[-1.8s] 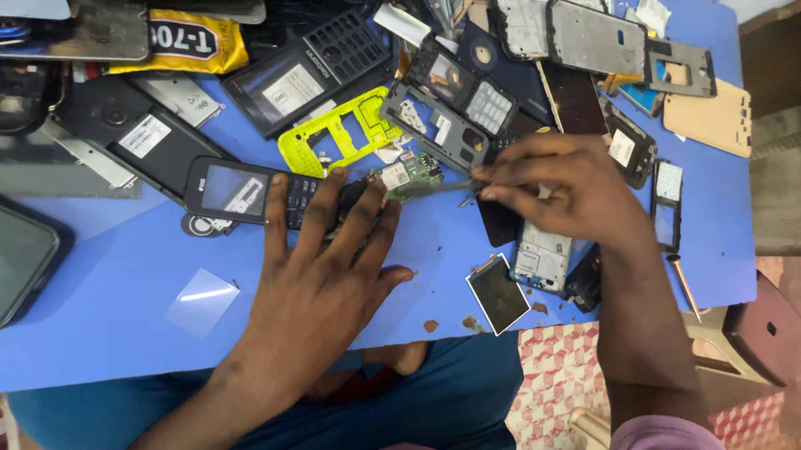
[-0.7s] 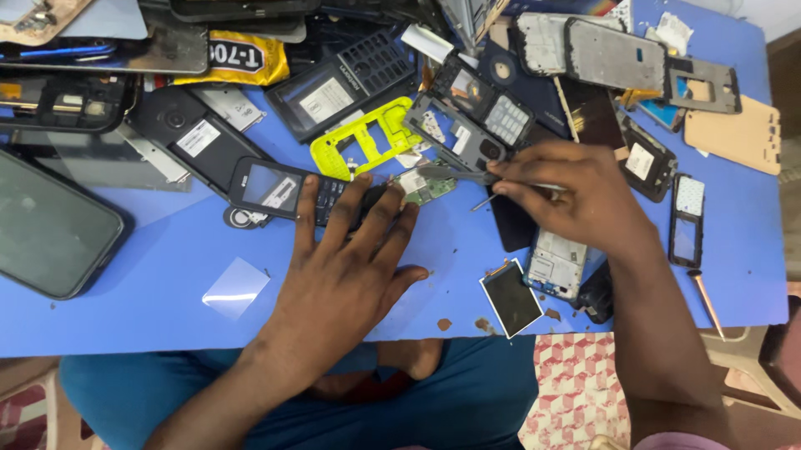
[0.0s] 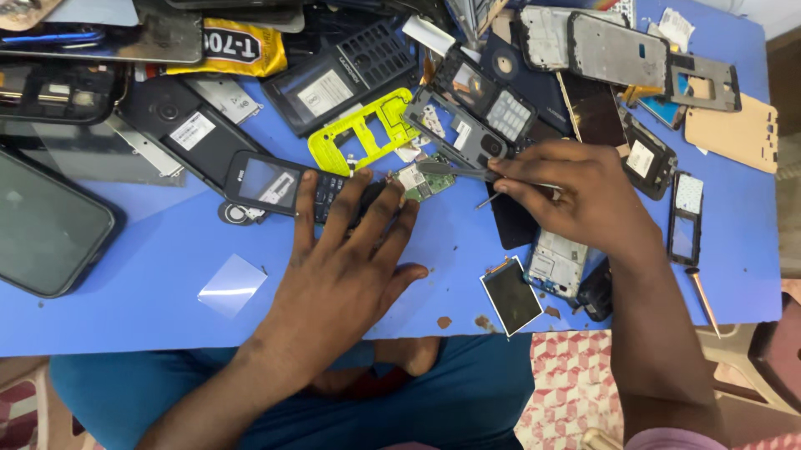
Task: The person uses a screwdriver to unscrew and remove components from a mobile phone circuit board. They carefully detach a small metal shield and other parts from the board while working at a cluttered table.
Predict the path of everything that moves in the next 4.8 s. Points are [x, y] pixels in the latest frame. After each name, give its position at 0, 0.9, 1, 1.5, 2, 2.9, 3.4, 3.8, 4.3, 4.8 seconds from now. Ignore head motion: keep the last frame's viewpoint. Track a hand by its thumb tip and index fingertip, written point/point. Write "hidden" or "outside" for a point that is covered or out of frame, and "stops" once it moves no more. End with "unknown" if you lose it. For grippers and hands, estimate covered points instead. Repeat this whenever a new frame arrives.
curved metal tweezers: [486, 175] [503, 190] [487, 194] [505, 175] [503, 173] [516, 130] [525, 120] stops
black and yellow screwdriver: [488, 200] [488, 200] [488, 200] [488, 200] [488, 200] [488, 200] [526, 186] [524, 174] [482, 178] [499, 192]
right hand: [506, 192]/[501, 169] [511, 202]/[510, 181] [507, 210]/[502, 187] [517, 188]/[516, 167] [510, 184]/[507, 169] [546, 142]/[545, 136] [519, 211]/[518, 173] [514, 197]/[518, 167] [495, 199]/[482, 185] [491, 209]/[495, 187]

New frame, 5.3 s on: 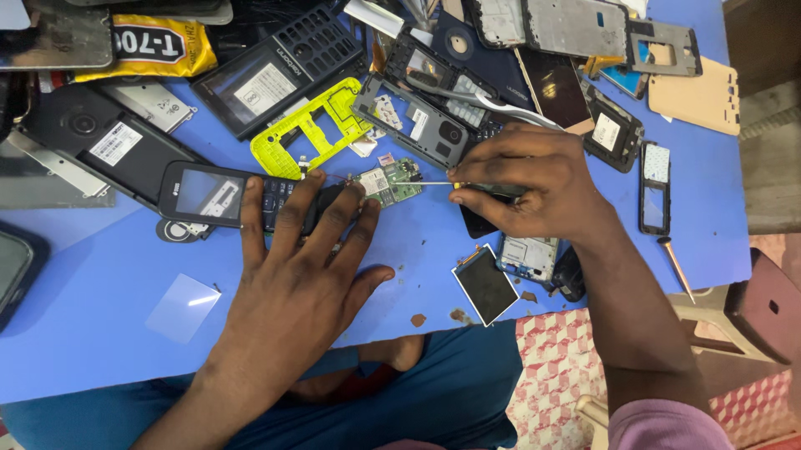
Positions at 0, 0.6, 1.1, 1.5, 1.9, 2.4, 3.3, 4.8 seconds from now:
black and yellow screwdriver: [458, 185] [456, 179] [463, 165] [460, 174] [445, 187] [439, 210] [431, 210] hidden
green circuit board: [383, 184] [384, 192] [376, 245] [370, 250] [374, 247] [356, 242] [357, 239] [384, 206]
black Samsung keypad phone front: [238, 198] [237, 203] [234, 204] [240, 199] [233, 181] stops
left hand: [385, 273]/[368, 210] [384, 280]/[367, 217] [387, 280]/[361, 262] [384, 280]/[351, 239] [371, 278]/[361, 229] [317, 282]/[347, 231] [312, 279]/[345, 231] [393, 236]/[394, 178]
right hand: [455, 199]/[460, 178] [453, 196]/[465, 159] [469, 185]/[472, 167] [470, 187]/[468, 175] [460, 195]/[455, 186] [455, 217]/[440, 203] [451, 222]/[434, 222] unknown

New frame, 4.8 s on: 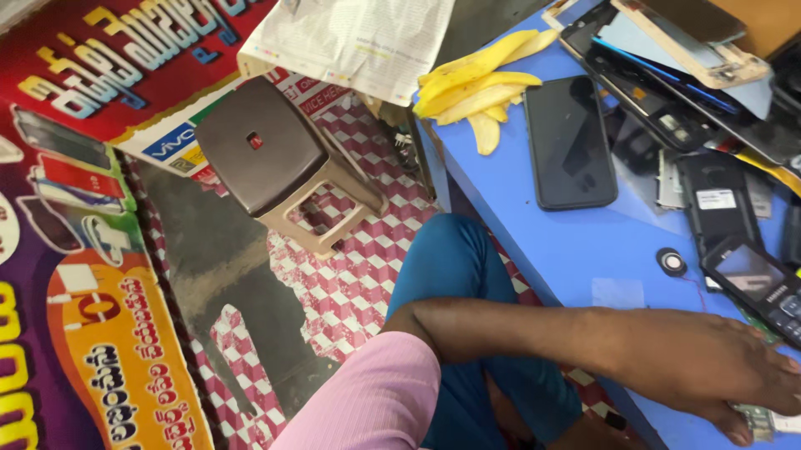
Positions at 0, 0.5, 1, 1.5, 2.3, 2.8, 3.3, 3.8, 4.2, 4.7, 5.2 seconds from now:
black and yellow screwdriver: hidden hidden outside [735, 395] outside outside outside outside outside outside outside
green circuit board: [758, 419] [754, 416] [745, 414] [664, 346] [724, 397] [724, 402] [722, 396] [718, 399] [721, 395] stops
left hand: [731, 440]/outside [714, 433]/[772, 412] [709, 418]/[777, 399] [638, 365]/[673, 333] [679, 400]/[724, 390] [686, 417]/[729, 392] [687, 409]/[733, 390] [680, 410]/[723, 390] [677, 408]/[717, 390] [671, 408]/[722, 387] [663, 423]/[726, 384]

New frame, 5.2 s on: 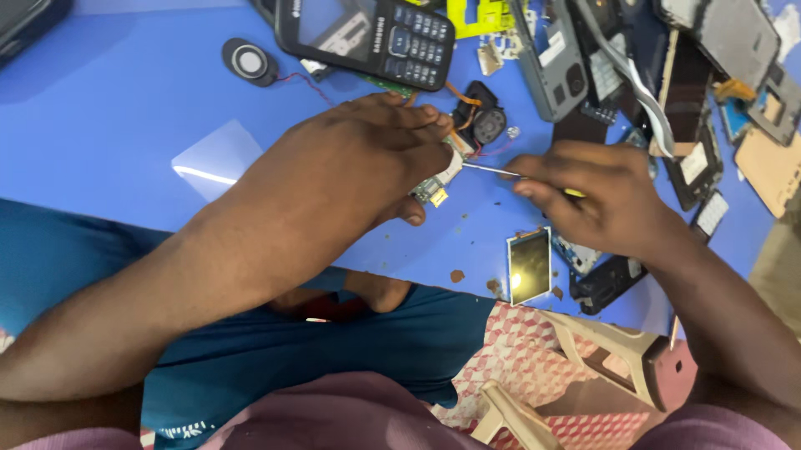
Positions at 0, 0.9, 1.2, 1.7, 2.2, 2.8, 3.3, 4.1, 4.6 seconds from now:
black and yellow screwdriver: [526, 177] [517, 170] [520, 172] [526, 164] [532, 143] [519, 160] [517, 161] [529, 171] [522, 163]
green circuit board: [442, 172] [447, 172] [448, 174] [445, 172] [431, 173] [419, 173] [425, 171] stops
left hand: [405, 251]/[438, 157] [395, 267]/[443, 165] [397, 264]/[445, 165] [412, 211]/[433, 166] [407, 211]/[425, 161] [395, 210]/[415, 165] [400, 210]/[419, 163] [401, 204]/[427, 159] [413, 213]/[430, 152]
right hand: [517, 182]/[510, 161] [518, 177]/[521, 163] [522, 178]/[524, 164] [532, 183]/[536, 163] [538, 168]/[540, 142] [517, 165]/[511, 156] [509, 168]/[507, 154] [522, 181]/[517, 164] [518, 170]/[516, 158]

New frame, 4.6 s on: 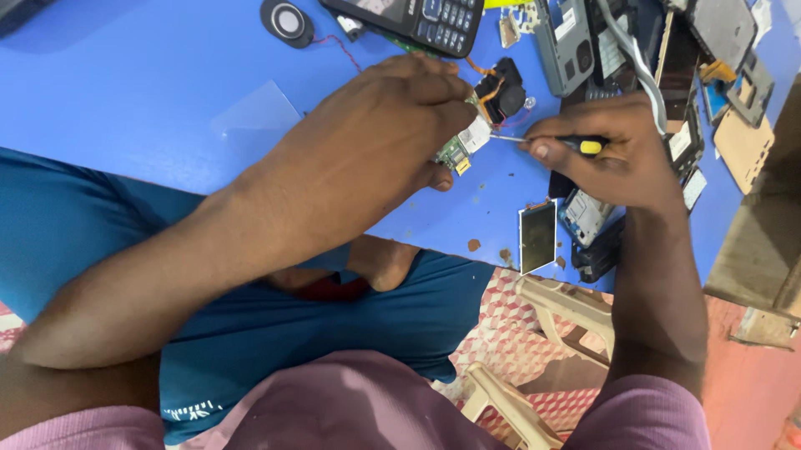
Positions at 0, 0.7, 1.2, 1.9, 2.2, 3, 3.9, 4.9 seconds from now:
black and yellow screwdriver: [541, 141] [548, 133] [562, 123] [540, 138] [539, 138] [539, 138] [538, 141] [537, 172]
left hand: [446, 184]/[466, 123] [445, 181]/[468, 127] [444, 181]/[466, 133] [444, 182]/[458, 138] [442, 183]/[459, 135] [442, 183]/[457, 139] [450, 183]/[471, 125] [450, 177]/[465, 128]
right hand: [537, 147]/[534, 136] [532, 136]/[545, 132] [550, 138]/[566, 117] [536, 138]/[539, 134] [532, 137]/[535, 134] [532, 137]/[542, 128] [525, 137]/[552, 125] [526, 176]/[523, 164]

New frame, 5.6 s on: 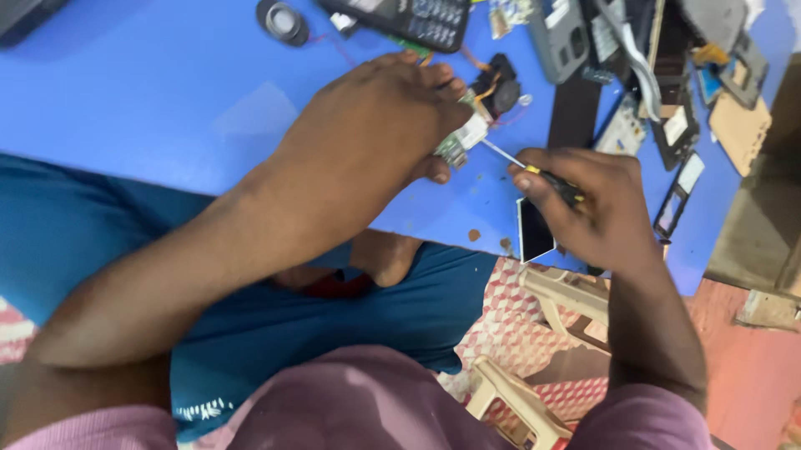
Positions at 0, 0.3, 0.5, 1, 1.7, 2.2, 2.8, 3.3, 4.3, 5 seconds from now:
black and yellow screwdriver: [531, 169] [520, 170] [521, 173] [521, 178] [528, 170] [530, 168] [531, 165] [525, 169] [528, 159] [524, 151]
left hand: [442, 171]/[457, 114] [443, 170]/[458, 112] [440, 173]/[454, 117] [447, 171]/[460, 110] [449, 170]/[468, 106] [446, 172]/[466, 110] [449, 170]/[469, 111] [445, 171]/[466, 115] [449, 165]/[470, 108] [453, 166]/[474, 106]
right hand: [516, 170]/[518, 153] [509, 178]/[519, 157] [511, 178]/[520, 159] [507, 179]/[516, 162] [509, 171]/[520, 155] [512, 169]/[519, 156] [517, 170]/[518, 155] [504, 170]/[516, 157] [511, 164]/[516, 153] [515, 153]/[527, 149]

